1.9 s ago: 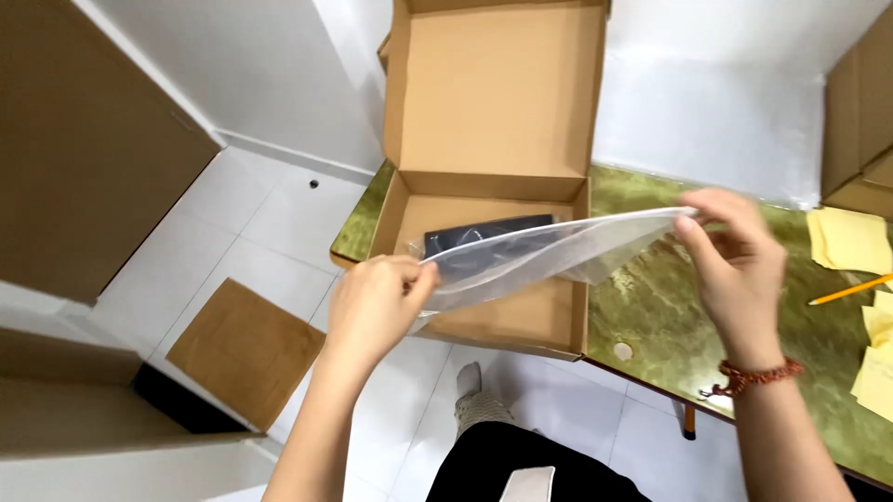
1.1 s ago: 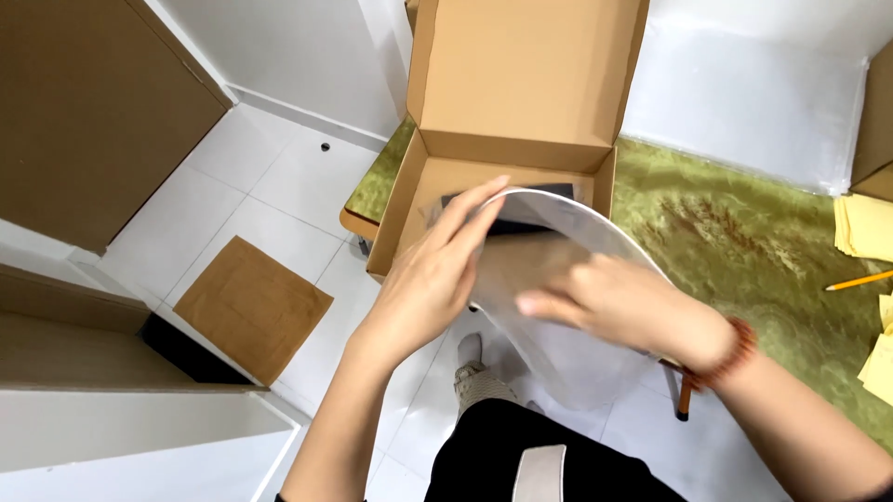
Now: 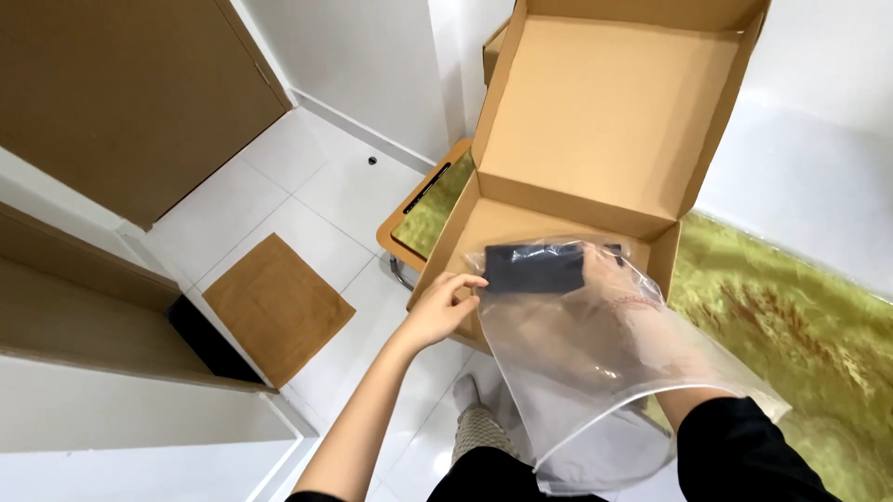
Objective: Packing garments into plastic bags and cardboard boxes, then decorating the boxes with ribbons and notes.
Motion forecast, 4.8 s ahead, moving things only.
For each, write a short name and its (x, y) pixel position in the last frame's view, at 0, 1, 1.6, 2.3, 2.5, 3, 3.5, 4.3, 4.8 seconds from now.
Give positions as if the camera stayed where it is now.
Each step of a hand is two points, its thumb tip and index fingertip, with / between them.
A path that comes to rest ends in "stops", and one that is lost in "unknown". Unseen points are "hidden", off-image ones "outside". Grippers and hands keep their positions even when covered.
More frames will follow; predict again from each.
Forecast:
clear plastic bag: (600, 363) (629, 336) (539, 255) (709, 275) hidden hidden hidden hidden hidden
black long-sleeved top: (547, 268) (549, 275) (732, 281) outside outside hidden hidden hidden hidden
left hand: (476, 300)/(485, 285) (522, 248)/(518, 252) (386, 231)/(390, 234) outside outside unknown
right hand: (572, 297)/(585, 244) (590, 273)/(564, 246) (763, 307)/(773, 267) outside outside unknown

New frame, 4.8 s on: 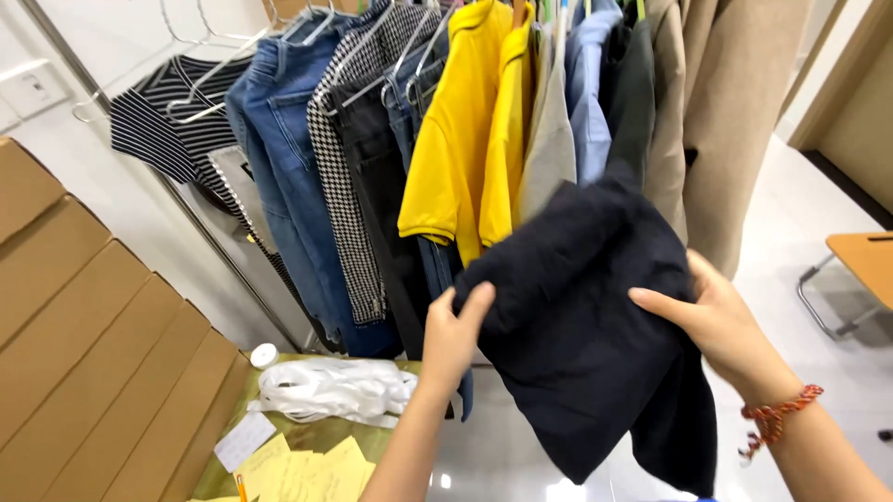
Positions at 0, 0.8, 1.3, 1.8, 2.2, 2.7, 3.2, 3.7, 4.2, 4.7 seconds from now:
black long-sleeved top: (593, 328) (595, 354) (645, 392) (623, 375) (630, 375) (634, 346) (645, 367) (609, 361) (575, 385) (559, 404)
left hand: (489, 287)/(493, 288) (465, 294)/(482, 273) (620, 336)/(618, 303) (577, 291)/(601, 289) (606, 314)/(605, 275) (558, 339)/(559, 330) (626, 339)/(584, 277) (596, 301)/(605, 298) (553, 318)/(566, 315) (426, 361)/(445, 370)
right hand: (635, 294)/(638, 261) (647, 277)/(639, 286) (673, 295)/(651, 319) (667, 344)/(654, 305) (661, 303)/(650, 284) (715, 250)/(704, 267) (686, 243)/(667, 251) (662, 267)/(654, 244) (578, 323)/(553, 290) (633, 262)/(638, 252)

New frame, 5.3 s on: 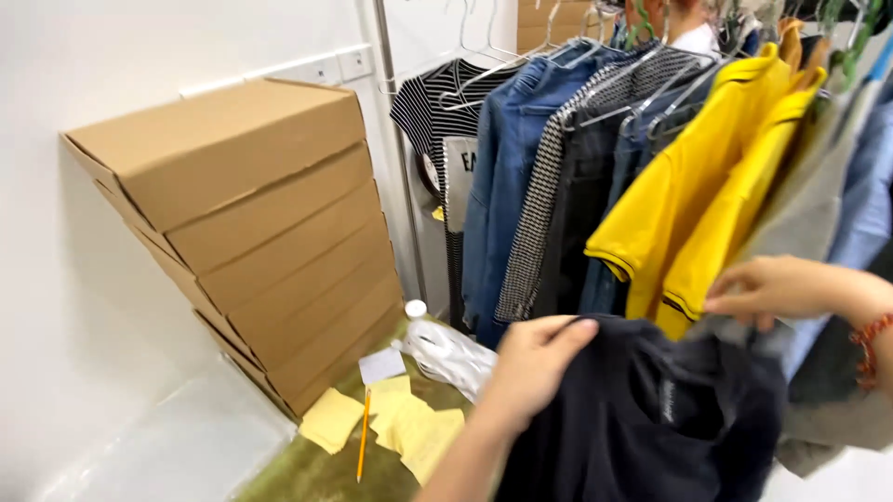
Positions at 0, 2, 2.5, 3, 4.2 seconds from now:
black long-sleeved top: (642, 418) (582, 233) (600, 262) (610, 376) (684, 401)
silver wire hanger: (488, 81) (509, 84) (492, 8) (712, 179) (756, 364)
left hand: (592, 327)/(602, 326) (578, 218)/(587, 220) (601, 225)/(610, 230) (626, 299)/(634, 302) (697, 325)/(703, 330)
right hand: (706, 310)/(710, 310) (514, 56)/(514, 68) outside (805, 141)/(801, 143) (829, 341)/(808, 351)

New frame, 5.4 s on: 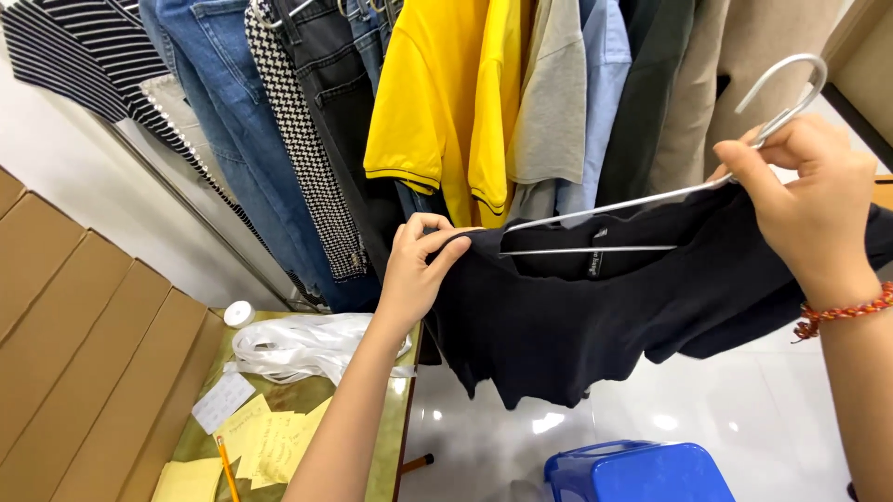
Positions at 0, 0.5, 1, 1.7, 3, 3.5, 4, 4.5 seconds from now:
black long-sleeved top: (586, 307) (650, 329) (662, 312) (591, 313) (514, 152) (454, 50) (459, 70) (460, 65)
silver wire hanger: (684, 202) (706, 216) (698, 230) (595, 219) (519, 2) outside outside outside
left hand: (463, 240)/(472, 232) (515, 228)/(519, 226) (560, 244)/(567, 231) (474, 184)/(494, 161) (463, 40)/(473, 41) (458, 42)/outside (435, 31)/outside outside
right hand: (723, 139)/(735, 162) (712, 176)/(735, 181) (697, 200)/(729, 205) (779, 355)/(714, 347) (535, 117)/(522, 82) (487, 0)/outside outside outside

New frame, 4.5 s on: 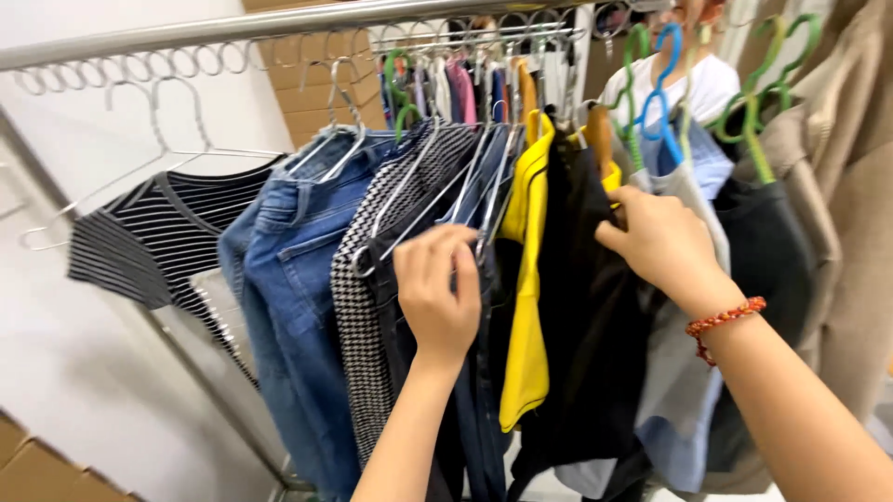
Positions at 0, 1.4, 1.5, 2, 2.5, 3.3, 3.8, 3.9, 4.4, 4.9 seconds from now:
left hand: (468, 244)/(480, 236) outside outside unknown
right hand: (599, 228)/(614, 202) outside outside unknown

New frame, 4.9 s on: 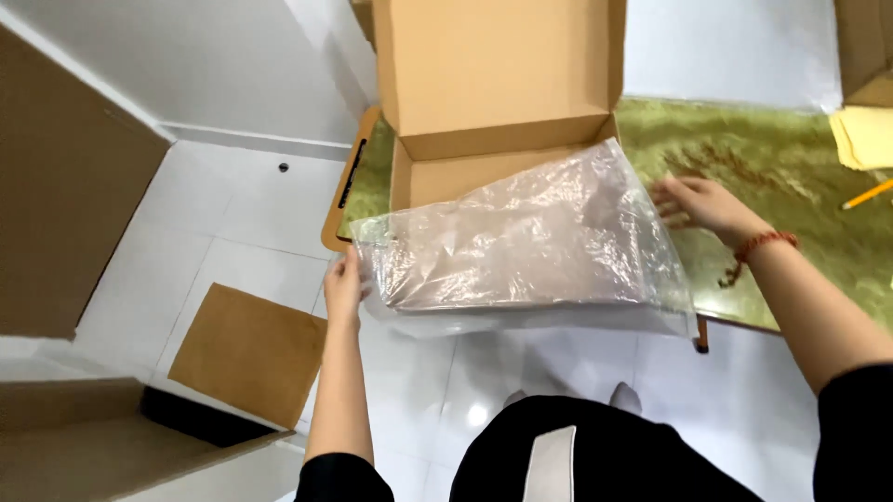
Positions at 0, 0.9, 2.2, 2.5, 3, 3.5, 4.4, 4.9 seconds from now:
clear plastic bag: (523, 251) (532, 242) (556, 257) (641, 216) outside outside (708, 32) (711, 28)
left hand: (351, 245)/(361, 261) (379, 241)/(373, 244) (412, 300)/(405, 309) (485, 312)/(478, 329) (782, 205)/(769, 253) (758, 60)/(717, 80) (674, 111)/(660, 112) (687, 109)/(662, 104)
right hand: (663, 180)/(652, 192) (641, 168)/(649, 176) (691, 219)/(686, 227) (836, 178)/(821, 171) outside outside (809, 41)/(847, 6) (719, 91)/(710, 72)

